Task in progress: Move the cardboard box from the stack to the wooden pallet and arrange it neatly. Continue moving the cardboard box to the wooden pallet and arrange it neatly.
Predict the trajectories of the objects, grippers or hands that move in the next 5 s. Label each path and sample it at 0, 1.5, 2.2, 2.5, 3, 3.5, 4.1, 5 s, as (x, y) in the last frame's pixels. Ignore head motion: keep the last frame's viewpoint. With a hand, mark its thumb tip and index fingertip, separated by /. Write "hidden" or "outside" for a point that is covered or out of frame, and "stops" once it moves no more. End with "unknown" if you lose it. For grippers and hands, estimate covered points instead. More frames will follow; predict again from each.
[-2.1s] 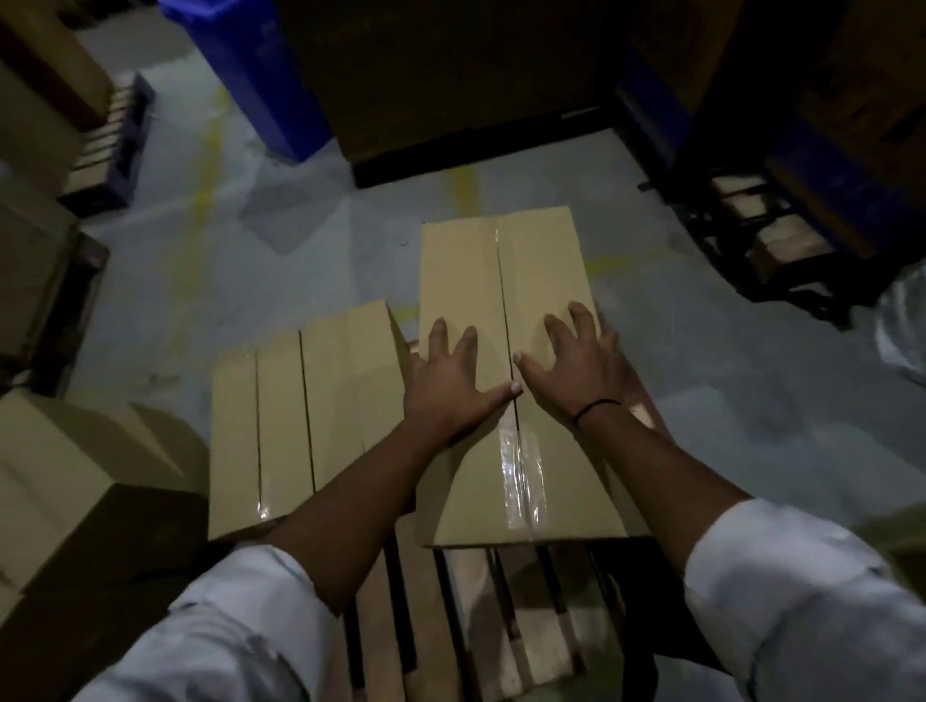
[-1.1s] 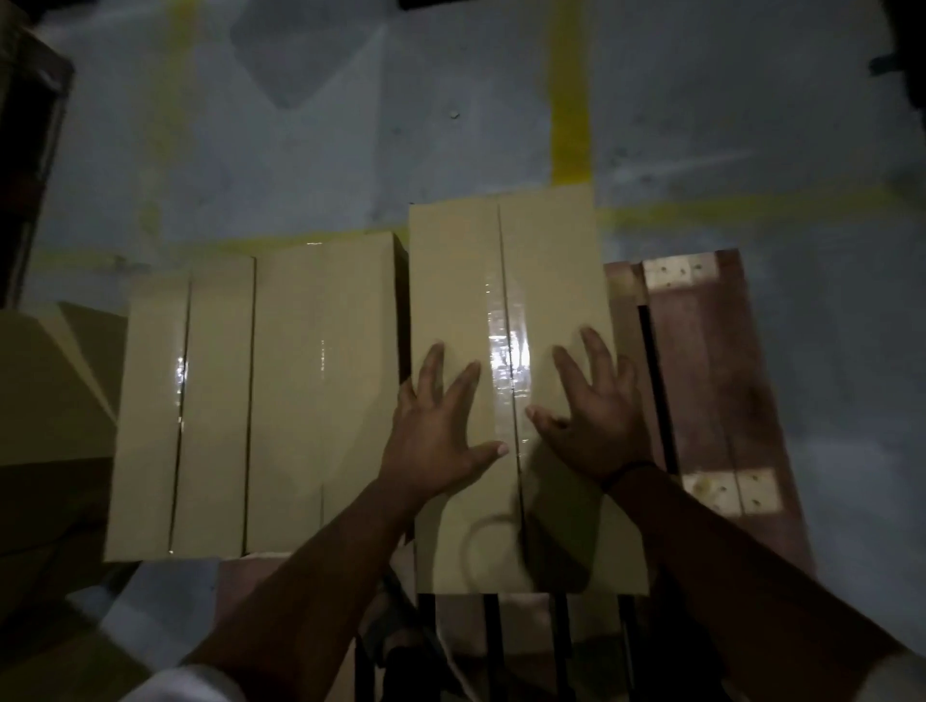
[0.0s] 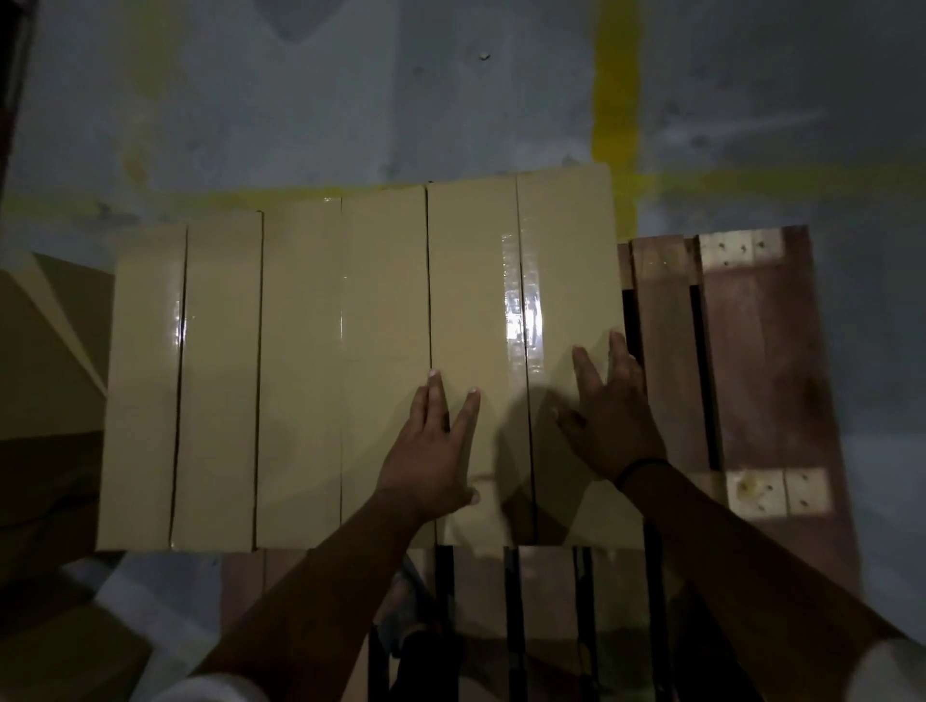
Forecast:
left hand: (481, 492)/(473, 383) (440, 536)/(471, 449) (565, 612)/(541, 473) outside unknown
right hand: (556, 410)/(579, 349) (579, 453)/(610, 451) (663, 540)/(707, 445) unknown

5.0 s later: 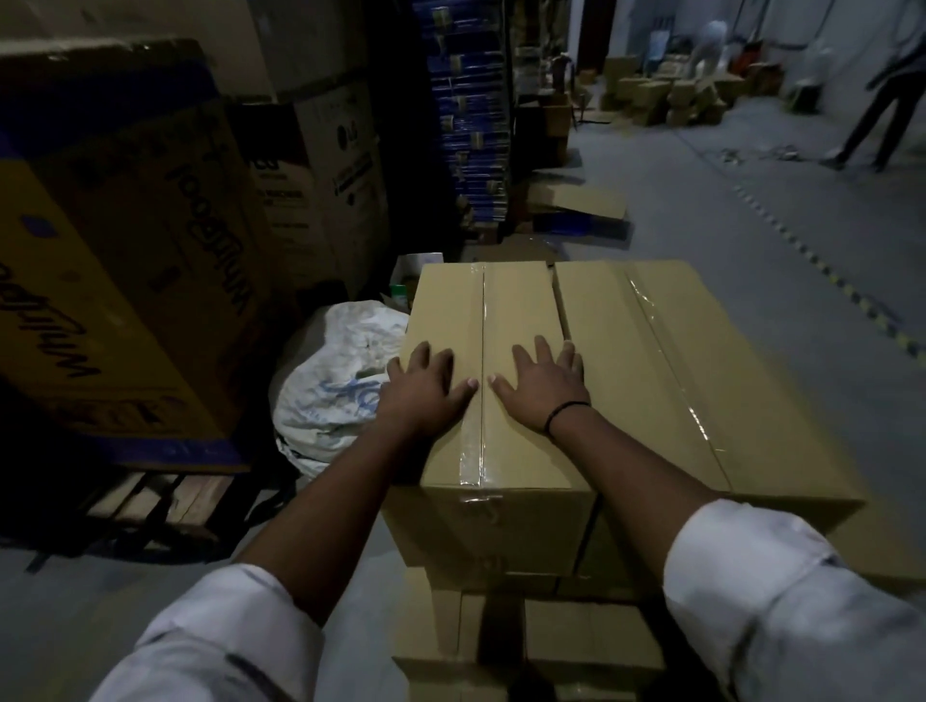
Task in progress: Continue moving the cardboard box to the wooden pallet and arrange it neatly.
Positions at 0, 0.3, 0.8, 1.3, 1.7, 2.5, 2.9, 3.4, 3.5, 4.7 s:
taped brown cardboard box: (485, 379) (483, 379) (482, 375) (466, 384) (386, 441) outside outside outside outside outside
left hand: (474, 381)/(448, 351) (469, 357)/(455, 331) (471, 351)/(454, 329) (455, 360)/(428, 332) (371, 424)/(321, 393) outside outside outside outside outside
right hand: (493, 376)/(519, 348) (484, 355)/(508, 329) (482, 353)/(504, 325) (464, 353)/(479, 327) (380, 407)/(382, 368) outside outside outside outside outside

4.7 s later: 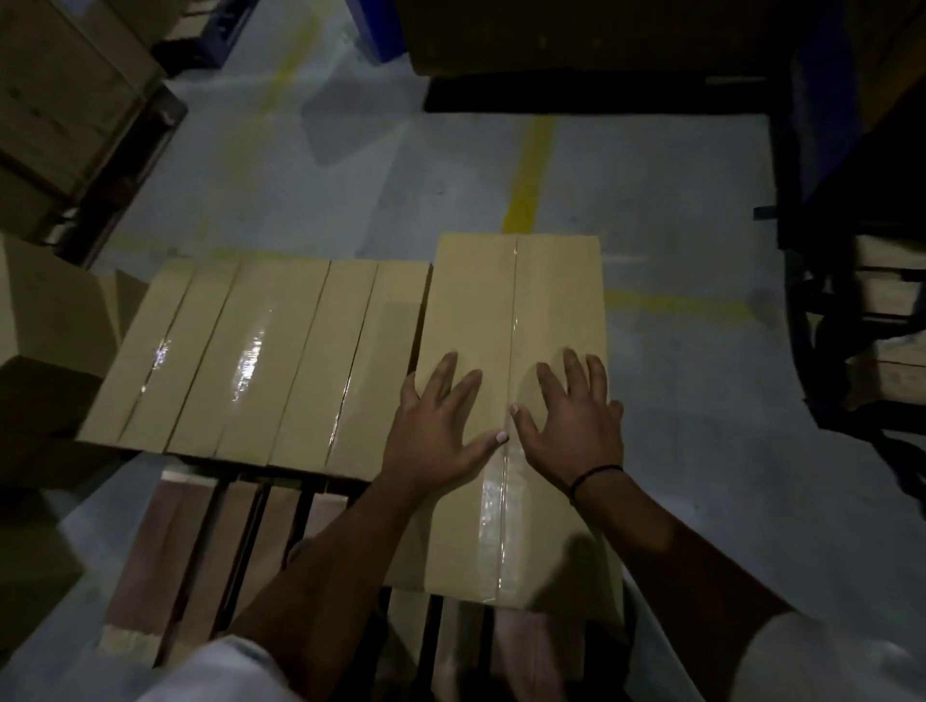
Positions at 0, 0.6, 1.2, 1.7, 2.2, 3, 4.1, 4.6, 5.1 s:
taped brown cardboard box: (511, 412) (475, 387) stops
left hand: (505, 432)/(475, 367) (458, 396)/(445, 354) (429, 451)/(424, 390) (390, 486)/(416, 423) (394, 481)/(414, 422) (423, 437)/(406, 419) (431, 460)/(399, 412) stops
right hand: (520, 404)/(544, 363) (473, 381)/(493, 356) (471, 409)/(483, 372) (447, 507)/(474, 448) (453, 506)/(472, 448) (480, 444)/(511, 407) (500, 421)/(534, 403) (478, 431)/(520, 412) (486, 439)/(523, 406)

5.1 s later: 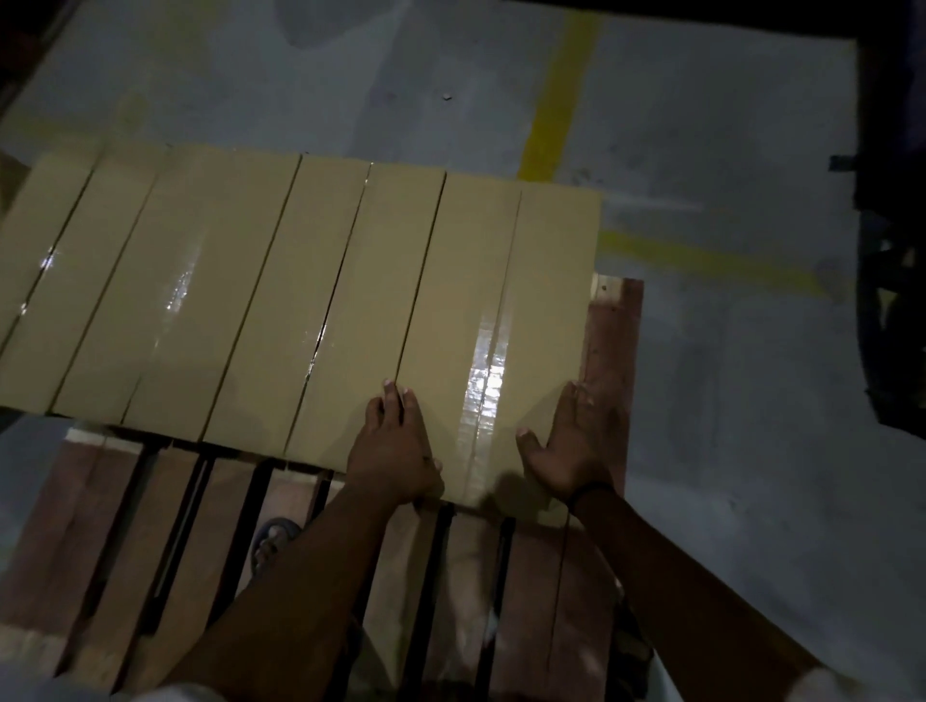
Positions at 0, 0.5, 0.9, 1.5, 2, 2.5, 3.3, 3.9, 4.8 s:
left hand: (441, 456)/(404, 381) (613, 605)/(550, 488) outside/(748, 667) unknown
right hand: (523, 424)/(574, 382) (638, 524)/(684, 429) outside unknown

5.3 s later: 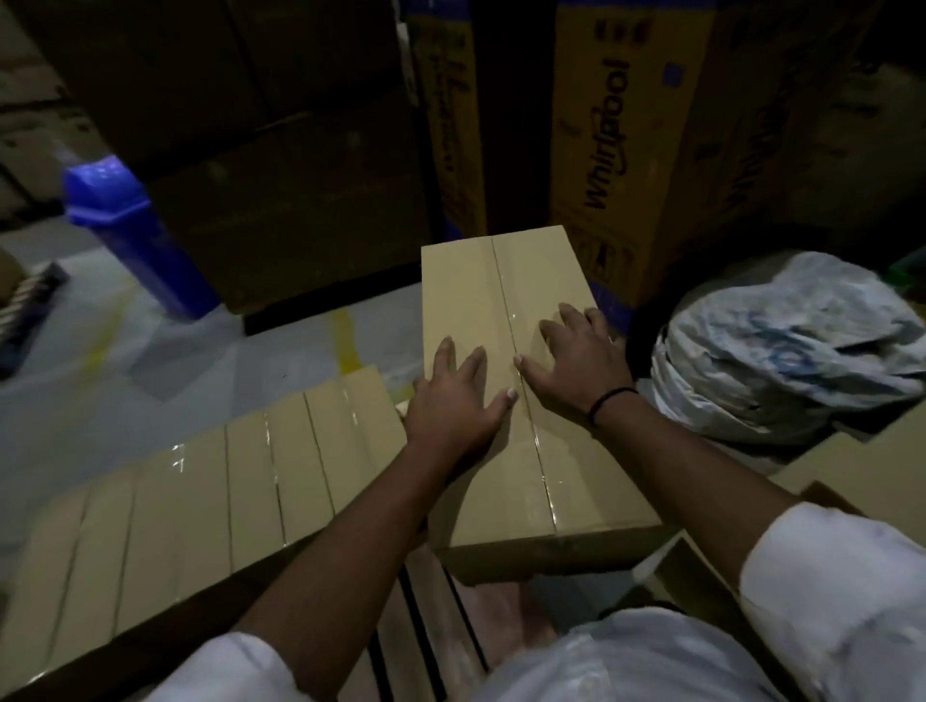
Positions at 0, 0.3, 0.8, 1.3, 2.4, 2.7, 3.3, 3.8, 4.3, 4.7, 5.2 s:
taped brown cardboard box: (528, 391) (486, 379) (472, 358) (449, 383) (441, 410) stops
left hand: (514, 387)/(480, 344) (469, 380)/(436, 347) (465, 345)/(438, 332) (447, 375)/(424, 363) (434, 428)/(415, 405) (436, 432)/(414, 406) (434, 432)/(412, 406) (430, 434)/(409, 408) (432, 439)/(411, 419) (429, 441)/(410, 425) (425, 418)/(413, 412)
right hand: (521, 356)/(542, 327) (474, 352)/(493, 324) (467, 330)/(474, 315) (449, 363)/(454, 347) (441, 403)/(448, 375) (440, 404)/(447, 375) (438, 405)/(444, 376) (434, 405)/(441, 380) (443, 414)/(451, 395) (441, 417)/(447, 394) (447, 409)/(457, 391)

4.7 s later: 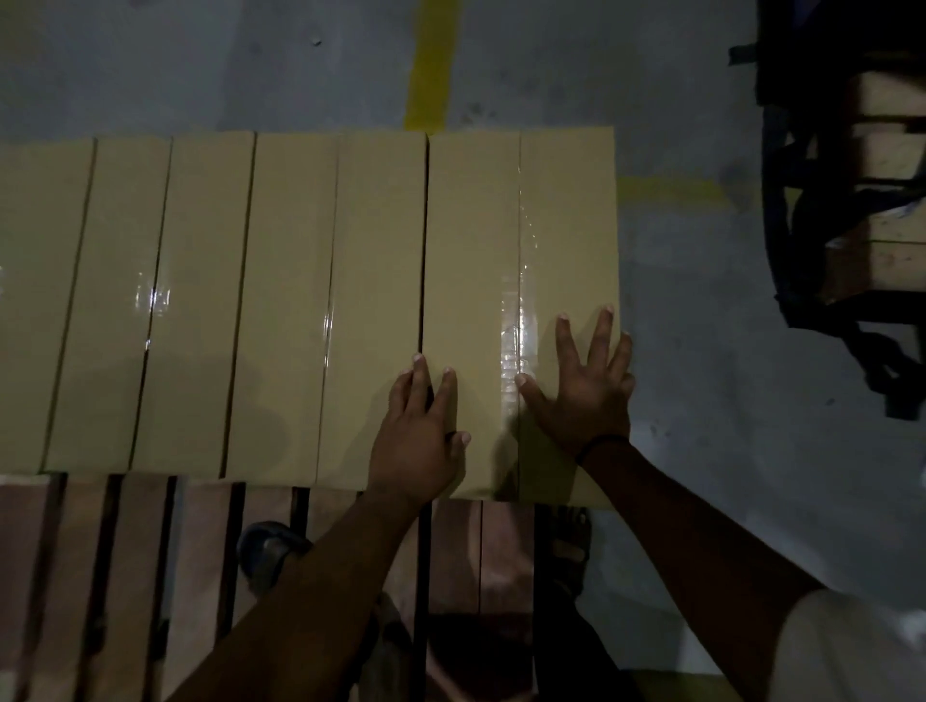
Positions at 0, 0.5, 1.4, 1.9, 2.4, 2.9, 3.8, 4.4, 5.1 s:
left hand: (468, 427)/(446, 364) (482, 388)/(462, 355) (461, 373)/(432, 355) (457, 408)/(426, 351) (446, 502)/(444, 385) (443, 496)/(440, 387) (408, 488)/(424, 389) (407, 490)/(425, 390) (455, 548)/(415, 437)
right hand: (522, 376)/(567, 320) (544, 374)/(592, 326) (546, 372)/(581, 309) (529, 393)/(581, 322) (519, 389)/(574, 334) (520, 385)/(572, 334) (504, 403)/(550, 332) (509, 401)/(548, 328) (520, 470)/(542, 401)

